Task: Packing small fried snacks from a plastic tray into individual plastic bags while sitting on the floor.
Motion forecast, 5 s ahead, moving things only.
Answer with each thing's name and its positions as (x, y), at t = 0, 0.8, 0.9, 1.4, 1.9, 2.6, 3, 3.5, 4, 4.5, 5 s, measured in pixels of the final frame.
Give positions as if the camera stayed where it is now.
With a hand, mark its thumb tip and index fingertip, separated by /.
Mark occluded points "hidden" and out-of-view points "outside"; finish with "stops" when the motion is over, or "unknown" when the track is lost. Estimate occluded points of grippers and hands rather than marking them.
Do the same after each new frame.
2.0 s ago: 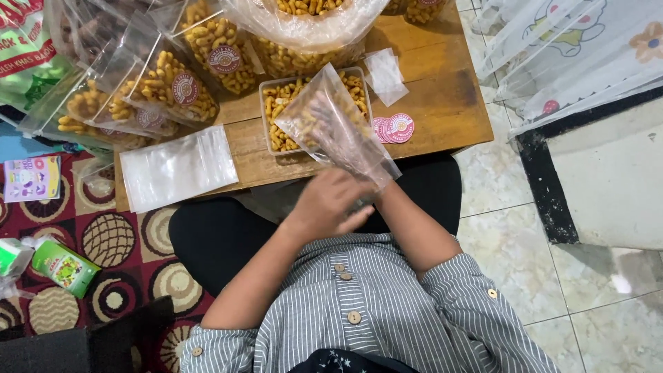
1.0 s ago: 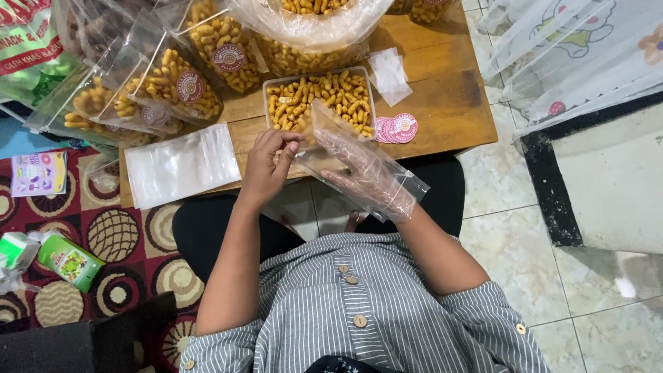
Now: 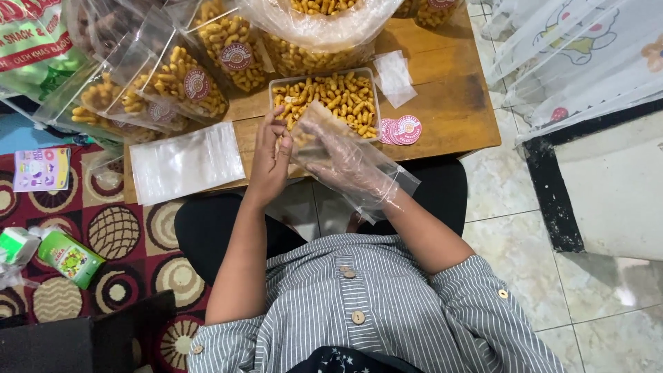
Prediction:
clear plastic zip pouch: (350, 161) (336, 151) (331, 150) (314, 155) (319, 158) (287, 126) (269, 107) (274, 135) (265, 106) (254, 104) (264, 100)
left hand: (286, 134)/(290, 141) (277, 127)/(284, 115) (274, 132)/(284, 122) (288, 138)/(289, 120) (290, 136)/(297, 118) (233, 104)/(246, 94) (243, 107)/(177, 86) (297, 169)/(302, 98) (277, 135)/(254, 72) (271, 126)/(237, 61) (281, 125)/(268, 65)
right hand: (305, 169)/(292, 132) (300, 150)/(289, 123) (295, 141)/(280, 129) (282, 148)/(269, 132) (287, 147)/(272, 122) (286, 139)/(265, 115) (300, 129)/(286, 109) (300, 145)/(293, 147) (340, 106)/(326, 77) (311, 124)/(299, 93) (327, 106)/(312, 88)

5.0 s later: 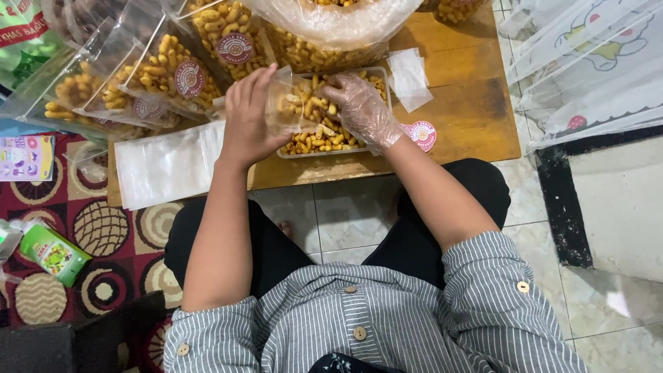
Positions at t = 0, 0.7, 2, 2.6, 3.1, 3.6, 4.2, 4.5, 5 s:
clear plastic zip pouch: (269, 104) (278, 107) (258, 93) (232, 92) (262, 107) (270, 107) (274, 108) (275, 107) (279, 105)
handful of fried snacks: hidden hidden hidden hidden (338, 103) (347, 100) (323, 98) (326, 93) (313, 94)
left hand: (286, 130)/(276, 67) (306, 131)/(294, 65) (289, 105)/(239, 41) (268, 107)/(200, 41) (285, 136)/(271, 63) (292, 135)/(277, 67) (301, 137)/(288, 66) stops
right hand: (334, 111)/(320, 92) (319, 100)/(320, 80) (336, 82)/(332, 72) (333, 133)/(317, 92) (344, 124)/(329, 98) (343, 107)/(338, 94) (322, 115)/(306, 89) (319, 103)/(310, 85) (320, 69)/(307, 63)

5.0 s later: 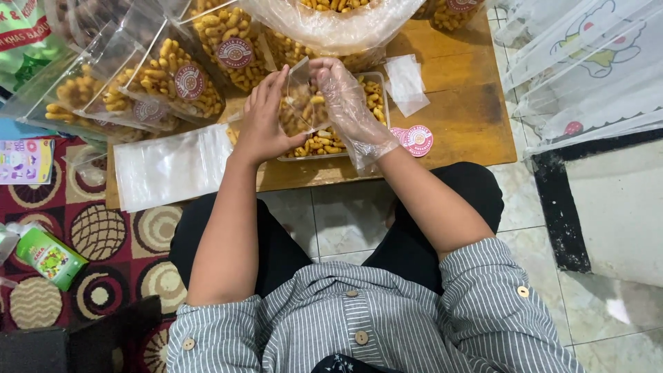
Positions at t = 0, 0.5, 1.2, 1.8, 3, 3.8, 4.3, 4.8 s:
clear plastic zip pouch: (280, 109) (253, 88) (222, 89) (266, 107) (273, 111) (279, 116) (280, 113) (282, 112)
handful of fried snacks: hidden hidden hidden hidden (343, 109) (328, 82) (314, 95) (321, 97)
left hand: (304, 137)/(289, 68) (286, 113)/(225, 44) (260, 109)/(181, 50) (281, 130)/(260, 61) (301, 141)/(283, 68) (311, 139)/(293, 69) stops
right hand: (321, 74)/(308, 68) (335, 91)/(333, 76) (345, 150)/(325, 108) (346, 147)/(325, 116) (348, 123)/(336, 101) (320, 94)/(317, 73) (321, 84)/(313, 74) (329, 66)/(313, 57)

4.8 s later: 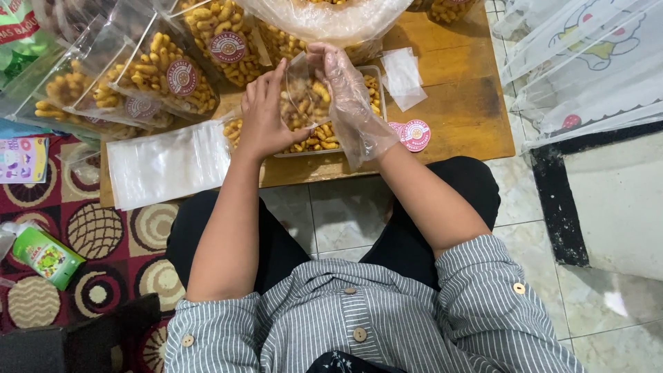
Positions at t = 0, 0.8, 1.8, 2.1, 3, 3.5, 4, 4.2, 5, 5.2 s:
clear plastic zip pouch: (278, 107) (209, 87) (244, 86) (252, 96) (275, 110) (276, 109) (226, 79) (215, 83) stops
handful of fried snacks: hidden hidden hidden (319, 102) (317, 84) (306, 93) hidden hidden hidden hidden
left hand: (307, 132)/(285, 62) (210, 90)/(146, 38) (275, 113)/(210, 42) (278, 124)/(229, 46) (312, 136)/(287, 62) (312, 132)/(281, 59) (260, 93)/(177, 34) (229, 94)/(147, 48) (252, 91)/(152, 46) (261, 95)/(165, 44)
right hand: (324, 59)/(308, 50) (324, 85)/(322, 81) (311, 133)/(298, 104) (320, 114)/(315, 104) (313, 75)/(312, 63) (320, 77)/(311, 56) (330, 78)/(321, 64) (293, 123)/(296, 80) (304, 132)/(304, 74) (326, 126)/(336, 78)

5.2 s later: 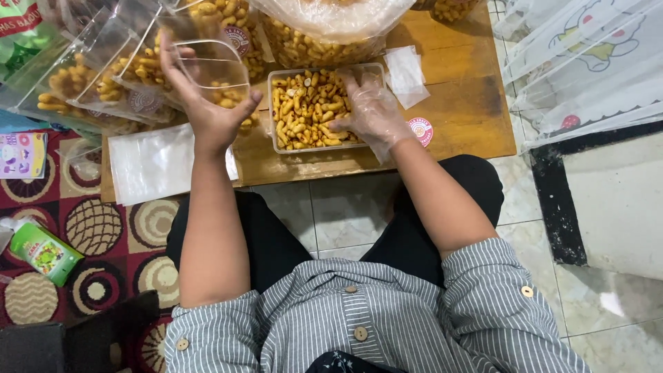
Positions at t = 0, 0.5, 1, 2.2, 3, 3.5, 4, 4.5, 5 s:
clear plastic zip pouch: (215, 75) (256, 89) (271, 97) (280, 108) (250, 76) (248, 86) (289, 70) (275, 63) (232, 61)
handful of fried snacks: hidden hidden (333, 106) (332, 82) (265, 65) hidden hidden hidden hidden
left hand: (263, 90)/(165, 37) (287, 114)/(232, 47) (298, 123)/(267, 49) (318, 132)/(297, 57) (287, 103)/(232, 31) (270, 101)/(188, 35) (303, 127)/(283, 71) (297, 116)/(272, 62) (260, 104)/(231, 70)
right hand: (328, 122)/(338, 73) (310, 130)/(317, 97) (335, 120)/(326, 95) (345, 59)/(325, 55) (350, 55)/(327, 44) (277, 149)/(287, 68) (295, 130)/(290, 82) (310, 103)/(301, 79) (342, 105)/(334, 82)

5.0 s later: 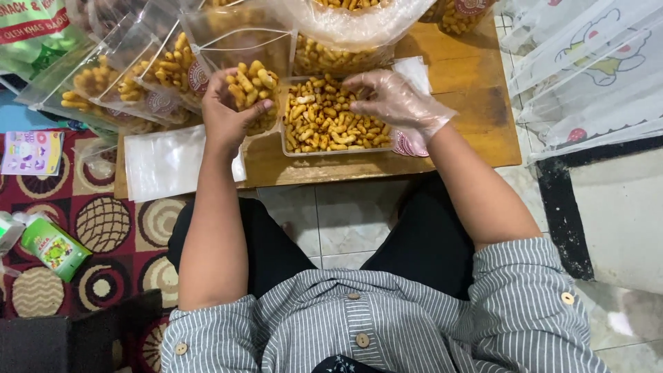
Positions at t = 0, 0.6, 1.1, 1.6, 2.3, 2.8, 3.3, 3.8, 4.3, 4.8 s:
clear plastic zip pouch: (243, 64) (232, 66) (260, 98) (263, 94) (279, 85) (278, 89) (278, 109) (292, 112) stops
handful of fried snacks: hidden hidden hidden hidden hidden (321, 111) (346, 75) (365, 70) (349, 81) (337, 92)
left hand: (269, 107)/(242, 73) (255, 100)/(225, 71) (284, 129)/(250, 90) (278, 142)/(268, 67) (297, 130)/(281, 35) (299, 130)/(280, 47) (303, 140)/(295, 69) (323, 139)/(314, 69) (322, 131)/(308, 64) (323, 131)/(308, 63)
right hand: (350, 108)/(343, 86) (301, 134)/(293, 106) (312, 126)/(306, 102) (310, 130)/(304, 106) (313, 132)/(309, 105) (324, 121)/(318, 103) (338, 76)/(342, 69) (362, 54)/(362, 51) (360, 58)/(347, 57) (353, 60)/(341, 50)

